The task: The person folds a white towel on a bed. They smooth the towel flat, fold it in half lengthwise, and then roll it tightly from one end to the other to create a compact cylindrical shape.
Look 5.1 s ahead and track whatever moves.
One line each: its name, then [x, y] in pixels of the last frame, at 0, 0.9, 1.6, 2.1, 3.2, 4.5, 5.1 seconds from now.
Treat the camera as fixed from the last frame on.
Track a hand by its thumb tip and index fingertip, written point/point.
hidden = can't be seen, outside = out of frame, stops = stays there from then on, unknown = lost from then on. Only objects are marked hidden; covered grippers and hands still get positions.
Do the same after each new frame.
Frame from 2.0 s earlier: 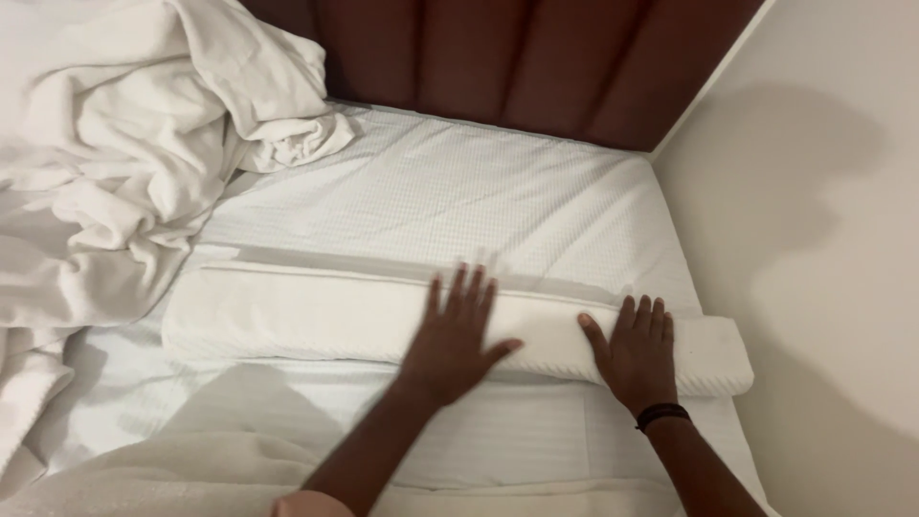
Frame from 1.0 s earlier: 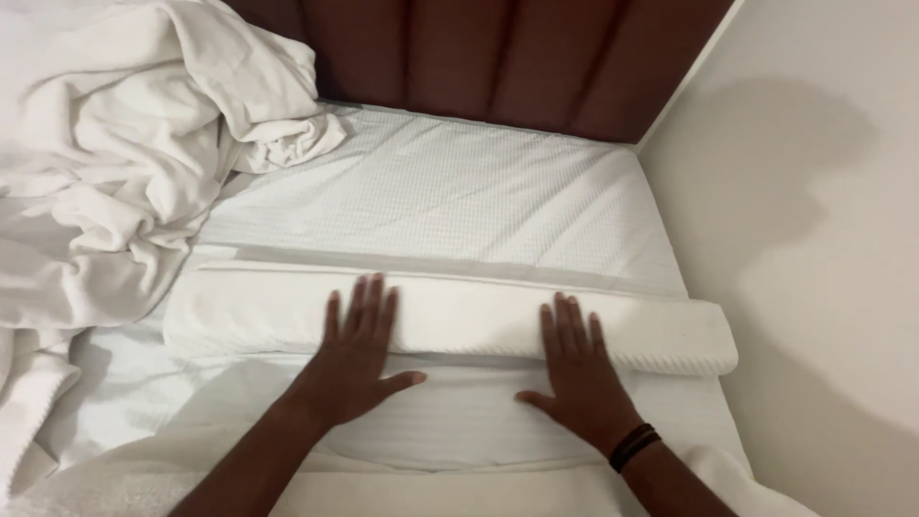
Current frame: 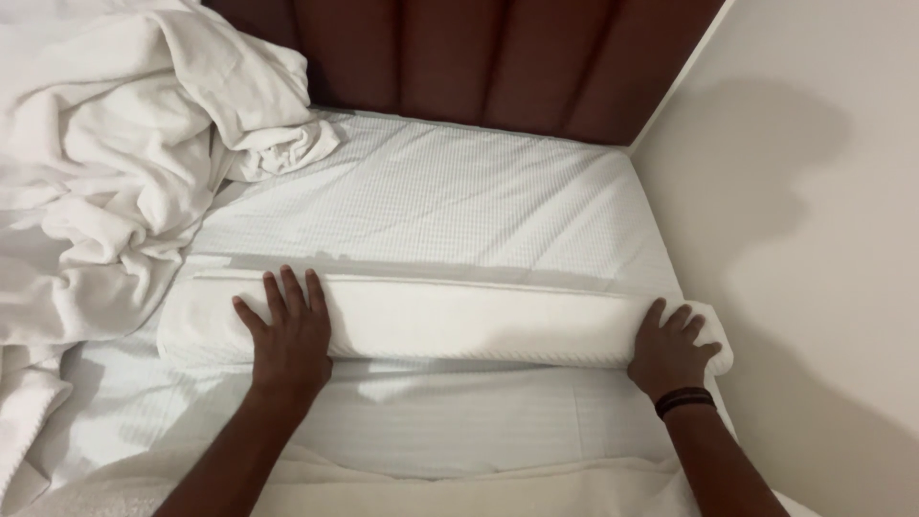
white towel with ribbed border: [448, 320] [449, 298] [446, 303] [454, 347] [444, 327] [454, 322] [454, 322]
left hand: [314, 350]/[307, 271] [305, 307]/[313, 267] [264, 299]/[274, 258] [235, 364]/[233, 288] [164, 298]/[179, 303] [419, 375]/[426, 293] [424, 365]/[449, 300]
right hand: [647, 351]/[666, 300] [635, 348]/[661, 281] [678, 329]/[691, 285] [685, 387]/[689, 323] [717, 314]/[712, 332] [509, 375]/[524, 291] [506, 376]/[529, 285]

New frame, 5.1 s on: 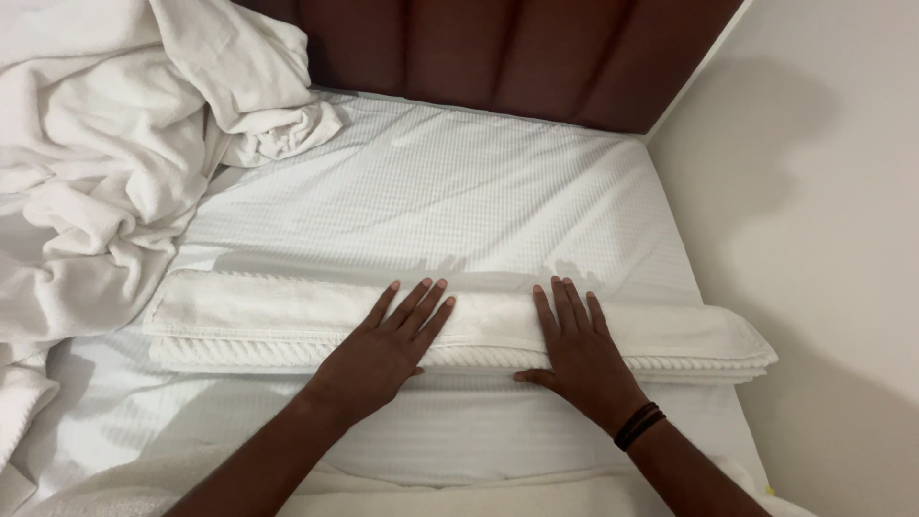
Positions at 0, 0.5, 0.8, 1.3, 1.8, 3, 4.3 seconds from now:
left hand: [426, 368]/[454, 300] [402, 354]/[471, 310] [439, 370]/[363, 296] [236, 313]/[128, 310] [246, 330]/[141, 316] [390, 328]/[314, 272] [251, 326]/[175, 289]
right hand: [512, 379]/[539, 284] [512, 375]/[536, 286] [512, 376]/[538, 288] [499, 378]/[563, 292] [489, 383]/[550, 295] [491, 409]/[532, 301] [501, 396]/[528, 304]

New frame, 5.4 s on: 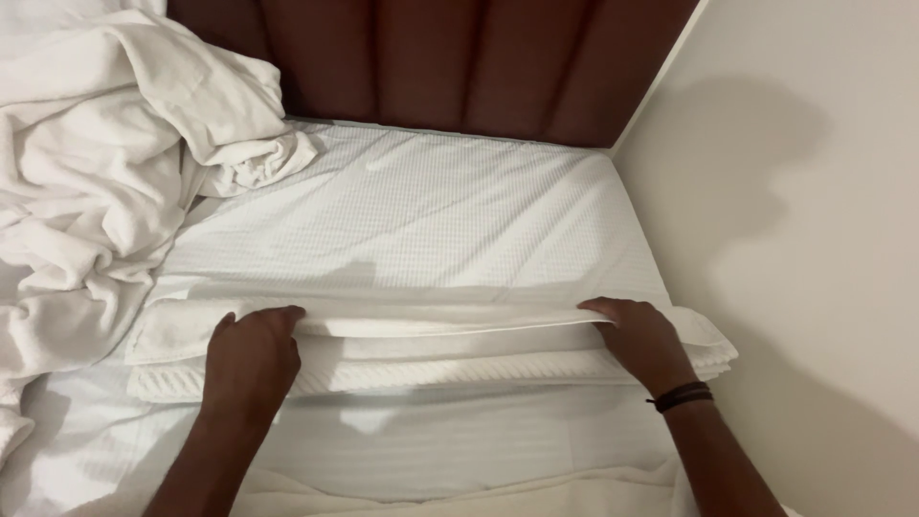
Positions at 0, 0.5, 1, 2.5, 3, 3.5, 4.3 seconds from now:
white towel with ribbed border: [431, 345] [434, 344] [436, 344] hidden hidden [428, 385] [454, 369]
left hand: [281, 332]/[296, 312] [243, 310]/[247, 297] [218, 307]/[201, 293] unknown
right hand: [598, 324]/[584, 307] [688, 291]/[686, 291] [688, 296]/[681, 304] unknown

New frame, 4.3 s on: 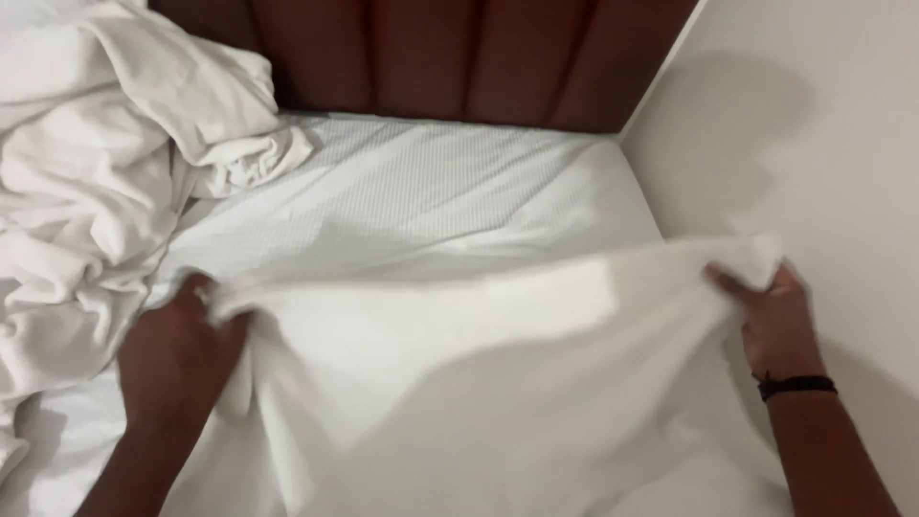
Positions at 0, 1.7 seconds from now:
left hand: [250, 317]/[206, 288] [136, 247]/[160, 251]
right hand: [707, 274]/[723, 254] [815, 336]/[860, 355]

